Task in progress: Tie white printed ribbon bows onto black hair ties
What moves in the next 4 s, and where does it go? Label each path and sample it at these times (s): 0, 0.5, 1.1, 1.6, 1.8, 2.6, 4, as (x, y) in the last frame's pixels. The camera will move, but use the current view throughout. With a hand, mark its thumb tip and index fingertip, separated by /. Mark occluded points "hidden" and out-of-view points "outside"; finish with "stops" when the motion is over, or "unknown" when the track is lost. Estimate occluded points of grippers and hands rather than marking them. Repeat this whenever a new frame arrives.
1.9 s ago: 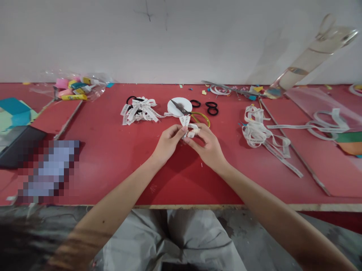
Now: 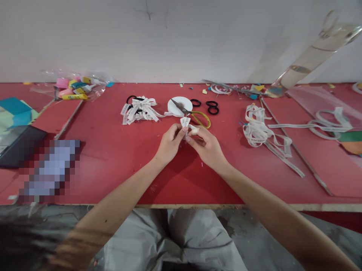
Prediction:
right hand: (187, 137)/(188, 139) (186, 137)/(189, 139) (186, 138)/(189, 140) (187, 138)/(189, 140) (187, 137)/(188, 137) (186, 142)/(187, 143) (192, 132)/(194, 133)

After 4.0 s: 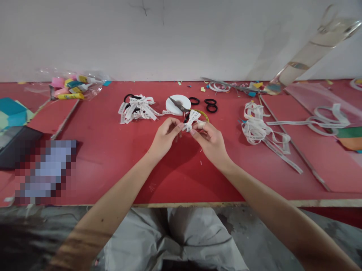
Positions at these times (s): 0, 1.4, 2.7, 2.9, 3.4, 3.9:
white printed ribbon bow on black hair tie: (189, 123) (184, 120) (191, 123) (191, 125) (182, 129) (179, 130)
left hand: (184, 123)/(181, 129) (182, 122)/(179, 126) (190, 127)/(186, 132) (190, 127)/(185, 131) (179, 122)/(179, 130) (173, 119)/(174, 128)
right hand: (190, 131)/(192, 132) (192, 130)/(188, 130) (190, 130)/(191, 130) (192, 128)/(192, 131) (184, 136)/(183, 137) (190, 134)/(188, 131)

